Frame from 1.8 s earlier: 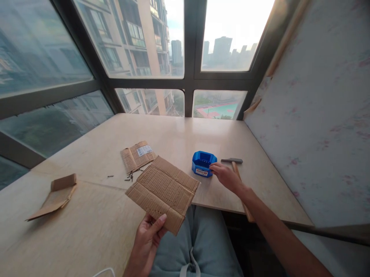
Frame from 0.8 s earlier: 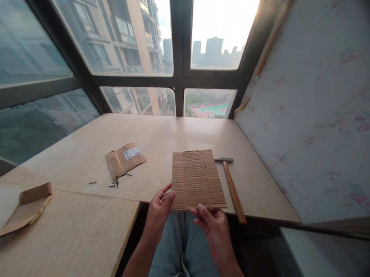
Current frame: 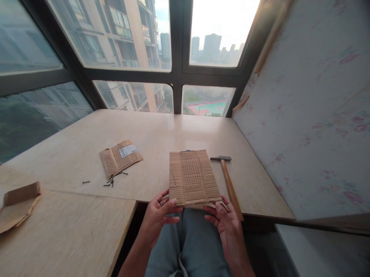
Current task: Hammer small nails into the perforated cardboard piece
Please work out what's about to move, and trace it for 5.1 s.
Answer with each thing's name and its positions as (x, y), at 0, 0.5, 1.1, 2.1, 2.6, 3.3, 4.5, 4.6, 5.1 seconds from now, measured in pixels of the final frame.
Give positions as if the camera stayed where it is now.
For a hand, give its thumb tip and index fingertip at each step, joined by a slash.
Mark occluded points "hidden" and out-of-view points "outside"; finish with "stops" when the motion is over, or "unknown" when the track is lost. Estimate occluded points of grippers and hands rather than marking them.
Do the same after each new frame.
perforated square cardboard sheet: (193, 178) (192, 157) (193, 142) (191, 153) (192, 158) stops
left hand: (178, 199)/(172, 189) (176, 176)/(171, 170) (175, 156)/(173, 154) (181, 162)/(181, 160) (176, 168)/(176, 164) (185, 177)/(187, 172) (101, 190)/(101, 184) (105, 189)/(107, 184) (101, 189)/(103, 190)
right hand: (217, 203)/(219, 196) (212, 181)/(214, 179) (210, 165)/(211, 166) (204, 161)/(202, 162) (207, 168)/(206, 166) (191, 176)/(191, 172) (167, 251)/(162, 251) (167, 248)/(164, 250) (169, 248)/(166, 251)

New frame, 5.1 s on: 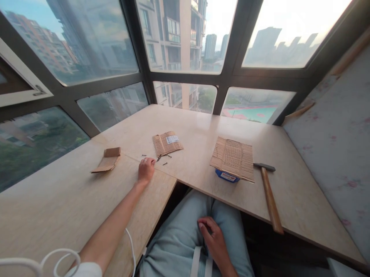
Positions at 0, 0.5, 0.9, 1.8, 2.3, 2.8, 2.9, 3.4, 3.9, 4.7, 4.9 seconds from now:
wooden-handled hammer: (270, 195) (270, 195) (270, 195) (270, 195) (270, 195) (270, 195) (270, 195) (274, 192) (297, 193) (273, 190) (274, 191)
small black nail: (155, 161) (197, 153) (228, 155) (238, 162) stops
left hand: (154, 161)/(155, 163) (199, 150)/(199, 148) (229, 156)/(230, 155) (237, 162)/(241, 163) (239, 162)/(242, 163) (238, 163)/(242, 164) (238, 163)/(242, 163) (239, 163)/(241, 162) (238, 164)/(241, 160) (238, 164)/(240, 156) (237, 164)/(239, 157)
right hand: (201, 222)/(197, 224) (202, 221)/(197, 223) (204, 228)/(198, 225) (270, 212)/(264, 209) (275, 211)/(269, 209) (281, 197)/(279, 194) (276, 191)/(279, 187) (269, 189)/(267, 189) (293, 191)/(279, 186) (269, 186)/(260, 188) (268, 184)/(260, 185)

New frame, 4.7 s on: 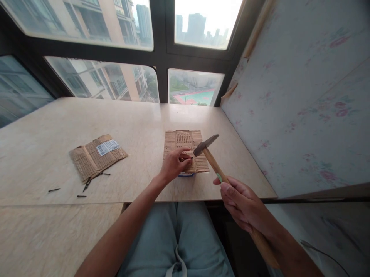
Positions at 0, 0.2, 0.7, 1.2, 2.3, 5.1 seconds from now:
wooden-handled hammer: (225, 185) (226, 183) (223, 185) (222, 184) (223, 187) (227, 215)
small black nail: (82, 196) (82, 196) (82, 196) (82, 196) (82, 196) (118, 185)
left hand: (191, 159)/(192, 150) (191, 159)/(192, 151) (192, 157)/(192, 151) (191, 158)/(193, 153) (192, 161)/(193, 150) (128, 172)/(128, 169)
right hand: (221, 183)/(214, 183) (220, 180)/(214, 179) (216, 180)/(212, 180) (217, 180)/(212, 181) (218, 184)/(212, 185) (223, 225)/(216, 215)

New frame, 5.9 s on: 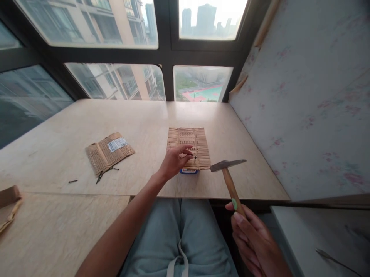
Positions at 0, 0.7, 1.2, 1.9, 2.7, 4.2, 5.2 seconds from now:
wooden-handled hammer: (239, 211) (235, 209) (234, 208) (222, 189) (220, 186) (225, 177) (208, 150)
small black nail: (191, 157) (191, 157) (192, 158) (193, 159) (193, 160) (195, 146) (195, 146)
left hand: (192, 156)/(193, 148) (193, 156)/(195, 149) (192, 158)/(197, 149) (192, 159)/(195, 148) (190, 160)/(194, 146) (190, 163)/(189, 149) (189, 157)/(179, 153)
right hand: (234, 212)/(227, 204) (231, 211)/(224, 207) (230, 211)/(222, 206) (215, 189)/(209, 185) (212, 186)/(209, 186) (217, 178)/(213, 178) (196, 145)/(200, 150)

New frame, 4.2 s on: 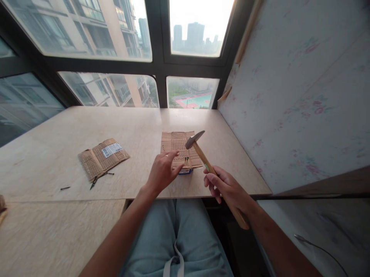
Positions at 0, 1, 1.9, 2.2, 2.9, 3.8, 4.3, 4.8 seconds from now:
wooden-handled hammer: (213, 173) (199, 151) (200, 163) (205, 167) (208, 166) (213, 161) (211, 162) (210, 162)
small black nail: (65, 188) (65, 188) (65, 188) (65, 189) (110, 159) (184, 146) stops
left hand: (183, 164)/(181, 151) (183, 160)/(173, 156) (61, 196)/(61, 195) (61, 191)/(62, 192) (110, 157)/(107, 155) (184, 146)/(185, 138) stops
right hand: (206, 174)/(203, 175) (188, 147)/(192, 152) (186, 159)/(196, 163) (191, 164)/(201, 167) (194, 162)/(203, 165) (203, 157)/(209, 163) (202, 157)/(207, 163) (202, 158)/(206, 164)

